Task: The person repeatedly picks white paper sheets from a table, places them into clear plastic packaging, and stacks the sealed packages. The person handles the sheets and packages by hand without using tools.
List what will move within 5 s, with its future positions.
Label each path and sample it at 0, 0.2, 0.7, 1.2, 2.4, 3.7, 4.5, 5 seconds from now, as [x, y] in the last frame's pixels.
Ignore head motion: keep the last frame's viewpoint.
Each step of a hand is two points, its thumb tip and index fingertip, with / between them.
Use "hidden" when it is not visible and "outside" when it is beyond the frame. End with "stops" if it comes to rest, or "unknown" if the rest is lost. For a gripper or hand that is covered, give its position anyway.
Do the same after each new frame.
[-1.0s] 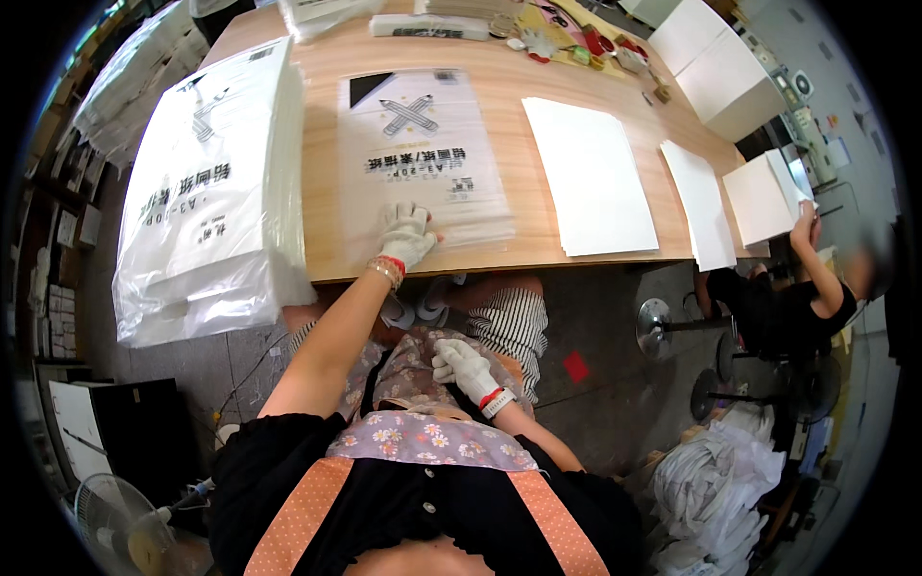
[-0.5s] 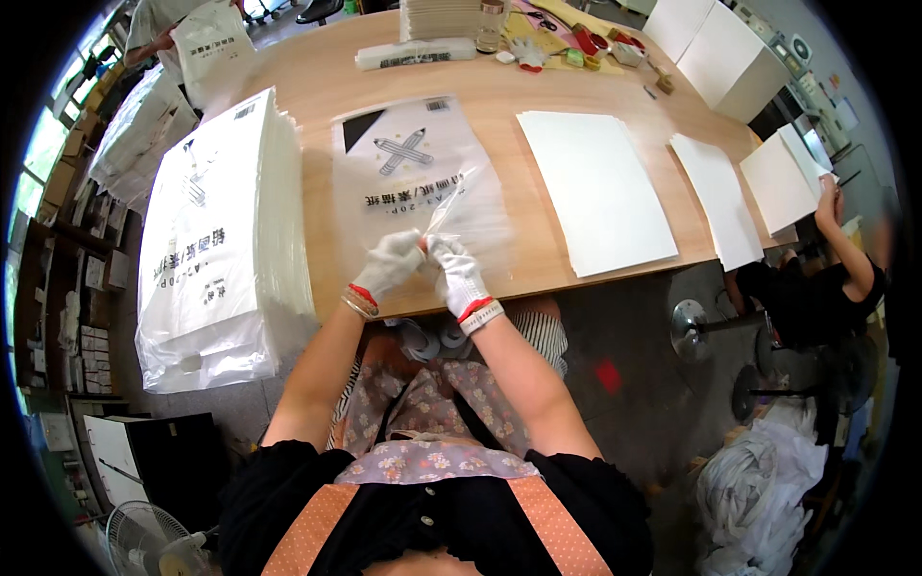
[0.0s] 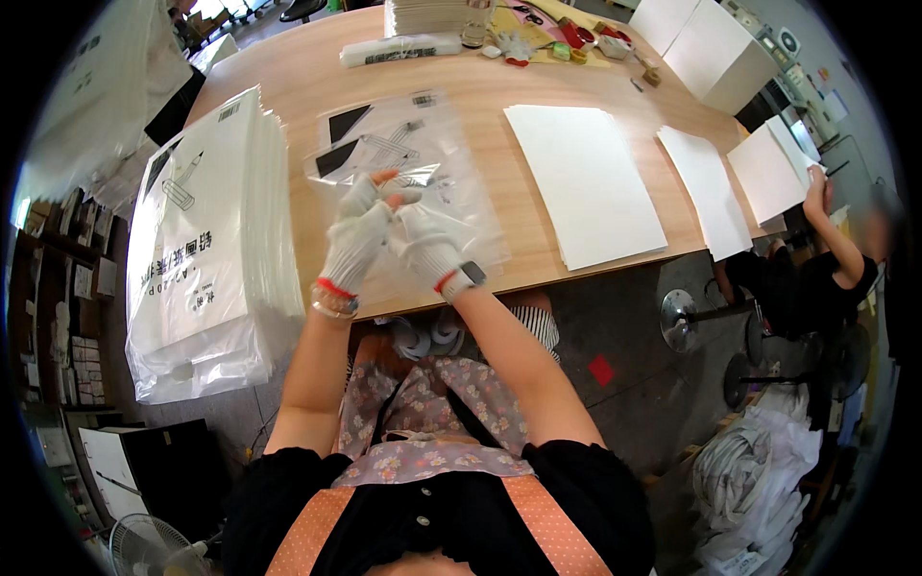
clear printed plastic bag: [401, 190] [409, 204] [410, 218] [410, 218] [414, 217] [440, 285] [165, 247] [165, 247]
bundle of white paper sheets: [583, 183] [583, 183] [584, 176] [544, 282] [463, 272] [439, 283] [165, 236] [165, 236]
clear printed plastic bag: [392, 118] [392, 118] [392, 118] [392, 118] [392, 118] [392, 118] [392, 118] [400, 185]
left hand: [390, 195]/[388, 177] [400, 207]/[396, 173] [416, 308]/[421, 289] [484, 318]/[493, 296] [513, 302]/[518, 280] [401, 382]/[394, 380] [257, 367]/[253, 360] [426, 243]/[419, 245]
right hand: [399, 238]/[396, 221] [404, 269]/[403, 245] [575, 240]/[592, 223] [561, 328]/[559, 314] [509, 290]/[529, 276] [514, 357]/[512, 335] [353, 348]/[349, 346] [470, 347]/[464, 345]

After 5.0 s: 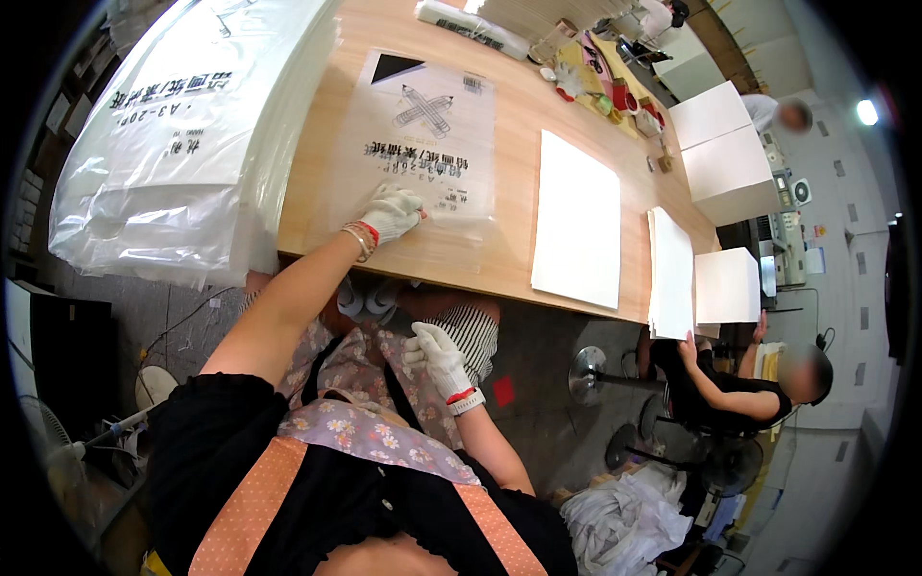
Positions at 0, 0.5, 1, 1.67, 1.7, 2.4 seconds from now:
clear printed plastic bag: [418, 151] [430, 155] [428, 174] [420, 179] stops
bundle of white paper sheets: [578, 219] [578, 219] [578, 219] [585, 224] [573, 224] [510, 276]
left hand: [424, 218]/[415, 216] [373, 135]/[380, 142] [429, 171]/[438, 139] [492, 318]/[500, 316] [495, 308]/[500, 309] [461, 371]/[476, 334]
right hand: [425, 331]/[416, 326] [458, 223]/[472, 213] [413, 252]/[417, 226] [564, 267]/[566, 266] [552, 271]/[554, 269] [478, 327]/[481, 312]

